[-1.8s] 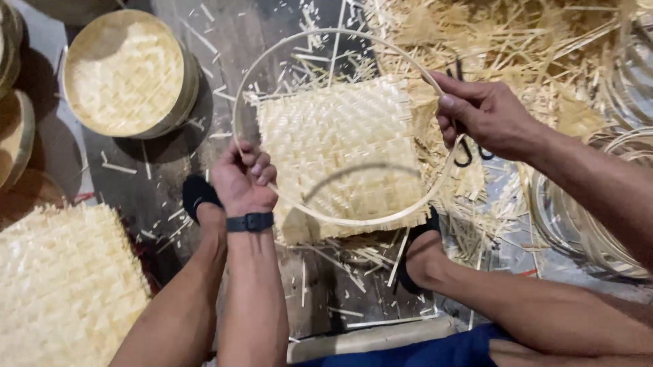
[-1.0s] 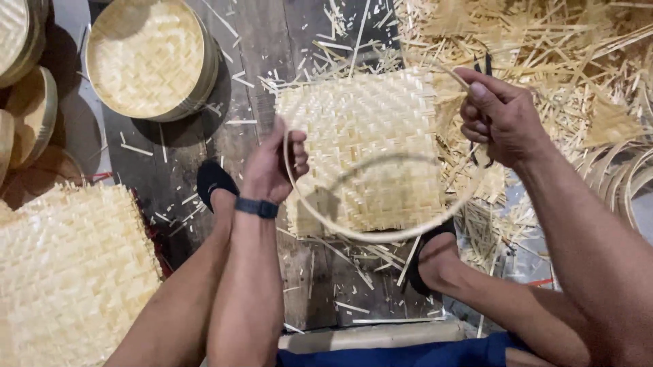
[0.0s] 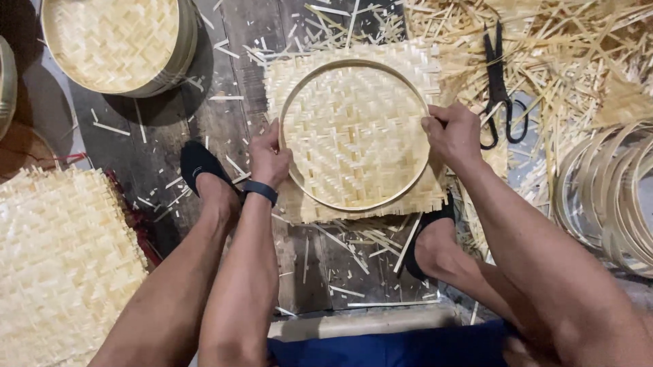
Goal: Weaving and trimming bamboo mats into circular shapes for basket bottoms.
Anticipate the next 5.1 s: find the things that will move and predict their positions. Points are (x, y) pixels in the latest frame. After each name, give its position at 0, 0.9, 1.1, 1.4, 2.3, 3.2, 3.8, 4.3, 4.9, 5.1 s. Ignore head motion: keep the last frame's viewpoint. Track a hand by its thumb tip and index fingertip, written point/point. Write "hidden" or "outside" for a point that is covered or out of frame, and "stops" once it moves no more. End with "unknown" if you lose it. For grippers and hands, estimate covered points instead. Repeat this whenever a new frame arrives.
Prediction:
bamboo hoop: (354, 135) (357, 133) (357, 133) (353, 137) (360, 134) (350, 142) (346, 143) (336, 138) (338, 145) (344, 147)
woven bamboo mat: (354, 133) (354, 133) (354, 133) (354, 133) (359, 103) (353, 123) (350, 128) (340, 137) (341, 146) (351, 143)
left hand: (280, 146)/(275, 120) (288, 152)/(278, 143) (289, 151)/(280, 145) (284, 142)/(280, 143) (340, 52)/(341, 45) (345, 59)/(332, 75) (301, 85)/(293, 101) (258, 102)/(261, 119) (258, 137)/(267, 144) (260, 136)/(276, 132)
right hand: (424, 121)/(429, 109) (427, 114)/(435, 107) (428, 115)/(436, 109) (425, 112)/(433, 107) (340, 163)/(341, 138) (395, 66)/(398, 92) (390, 75)/(389, 98) (475, 73)/(467, 77) (431, 139)/(422, 146) (420, 118)/(397, 131)

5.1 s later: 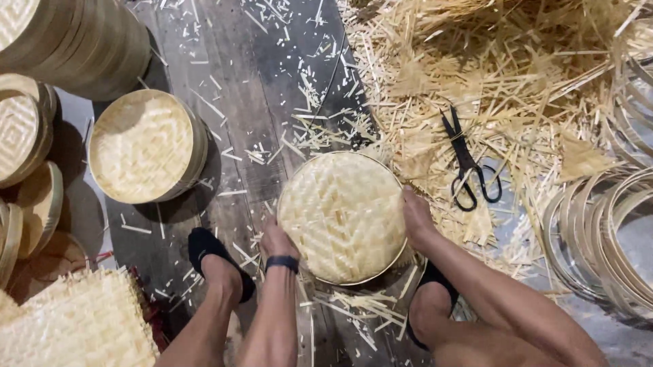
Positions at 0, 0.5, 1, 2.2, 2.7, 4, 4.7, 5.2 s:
bamboo hoop: (342, 217) (351, 220) (353, 217) (345, 205) (350, 203) (350, 209) stops
woven bamboo mat: (342, 217) (351, 220) (352, 216) (345, 205) (348, 204) (349, 212) (347, 221) (344, 217)
round wooden mold: hidden (350, 218) (353, 215) (345, 205) (350, 203) (350, 209) stops
black scissors: (466, 163) (466, 163) (464, 157) (496, 155) (506, 230) (416, 180) (418, 179) (414, 174)
left hand: (268, 214)/(283, 208) (269, 203)/(292, 204) (385, 202)/(341, 177) (386, 217)/(359, 177) (388, 214)/(362, 176) (378, 235)/(374, 188) (360, 251)/(379, 213) (370, 246)/(366, 207)
right hand: (406, 186)/(389, 199) (423, 194)/(409, 205) (464, 197)/(483, 181) (511, 177)/(530, 179) (549, 227)/(549, 221) (423, 199)/(443, 192) (434, 190)/(450, 185) (435, 185)/(448, 182)

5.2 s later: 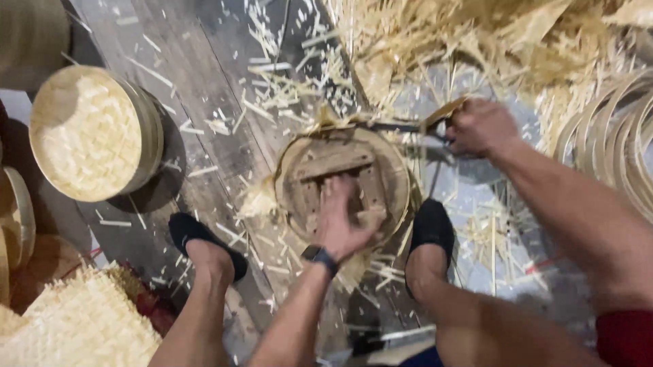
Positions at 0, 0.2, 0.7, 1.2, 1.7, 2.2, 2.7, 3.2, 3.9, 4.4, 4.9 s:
black scissors: (416, 129) (400, 132) (390, 133) (387, 130) (386, 133) (393, 133) (385, 132) (383, 138) (419, 137) (422, 133) (426, 103)
ragged strip of woven bamboo trimmings: hidden hidden hidden hidden hidden hidden (405, 111) (405, 111) (432, 122) (439, 145) (425, 134)
left hand: (374, 224)/(363, 181) (390, 204)/(353, 174) (377, 232)/(363, 186) (357, 232)/(368, 203) (386, 205)/(347, 165) (376, 228)/(365, 175) (356, 244)/(371, 194) (387, 216)/(349, 182) (359, 234)/(366, 197) (348, 235)/(366, 210) (347, 237)/(367, 216)
right hand: (443, 138)/(460, 131) (415, 144)/(436, 127) (418, 144)/(438, 123) (417, 148)/(428, 122) (412, 148)/(423, 122) (408, 140)/(428, 124) (416, 144)/(437, 131) (417, 148)/(429, 124) (452, 152)/(463, 132) (447, 144)/(459, 125) (457, 116)/(459, 105)

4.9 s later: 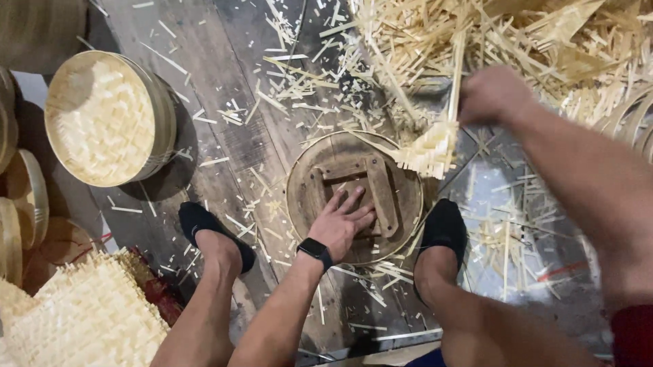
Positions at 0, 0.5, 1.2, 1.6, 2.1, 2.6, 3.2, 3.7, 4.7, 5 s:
bamboo hoop: (354, 198) (361, 191) (358, 189) (354, 192) (354, 193) (353, 175) (354, 173) (326, 145) (326, 173) (309, 168)
woven bamboo mat: hidden hidden hidden hidden hidden hidden hidden (330, 148) (326, 172) (310, 169)
round wooden mold: (354, 198) (360, 193) (360, 193) (353, 193) (354, 193) (354, 173) (355, 171) (398, 168) hidden hidden
black scissors: (439, 100) (537, 77) (502, 99) stops
left hand: (352, 234)/(373, 213) (365, 152)/(358, 150) (386, 135)/(369, 137) (300, 158)/(296, 159) (294, 219)/(296, 222) (345, 232)/(345, 234) (301, 200)/(306, 204) (305, 193)/(286, 167) (411, 177)/(381, 160) (387, 203)/(375, 176)
right hand: (469, 115)/(472, 104) (513, 121)/(537, 123) (414, 179)/(419, 183) (411, 195)/(421, 191) (414, 195)/(418, 188) (418, 194)/(421, 191) (382, 177)/(388, 154) (459, 133)/(423, 127) (404, 135)/(414, 122) (464, 127)/(464, 134)

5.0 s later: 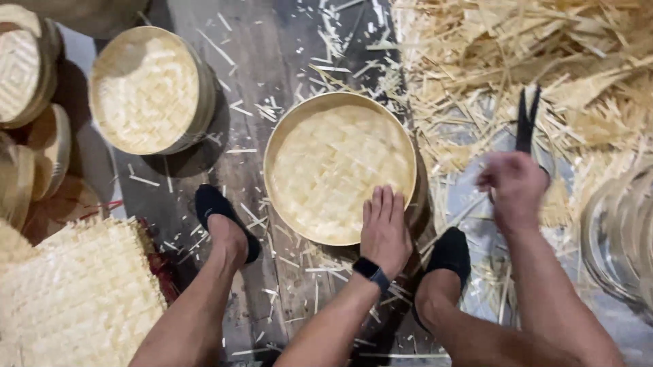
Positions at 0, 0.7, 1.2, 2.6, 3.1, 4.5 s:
bamboo hoop: (340, 168) (149, 90) (154, 90) (178, 89) stops
woven bamboo mat: (340, 170) (151, 92) (156, 91) (179, 89) stops
woven bamboo mat: (77, 301) (77, 301) (77, 301) (77, 301) (89, 304) (94, 138)
left hand: (402, 217)/(395, 190) (183, 140)/(184, 120) (184, 144)/(180, 122) (175, 226)/(162, 208) (170, 258)/(164, 237) (216, 261)/(238, 229)
right hand: (485, 158)/(484, 166) (457, 224)/(456, 214) (456, 220)/(457, 213) (439, 214)/(441, 211) (441, 212)/(445, 211) (458, 188)/(455, 189)

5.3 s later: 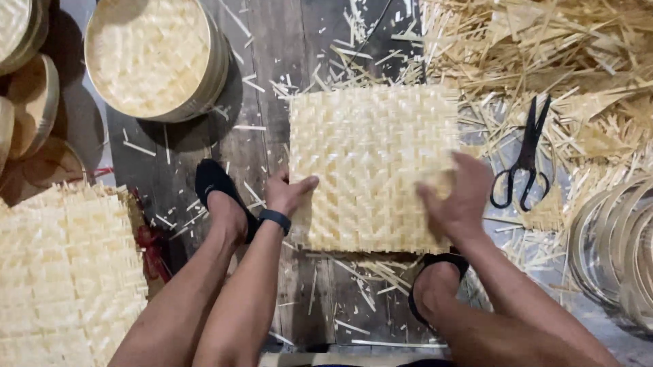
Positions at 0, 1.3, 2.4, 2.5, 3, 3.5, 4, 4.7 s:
bamboo hoop: hidden outside (430, 108) (406, 147) (381, 149) (375, 163) stops
left hand: (315, 183)/(302, 178) (309, 185)/(298, 179) (304, 169)/(328, 162) (284, 166)/(305, 164) (282, 160)/(291, 160) (303, 175)/(299, 165) (306, 186)/(301, 176) (303, 189)/(300, 179)
right hand: (416, 190)/(445, 171) outside (513, 233)/(494, 204) (537, 155)/(518, 131) (459, 142)/(458, 121) (438, 155)/(445, 144) (439, 156)/(446, 152) (438, 154)/(446, 153)

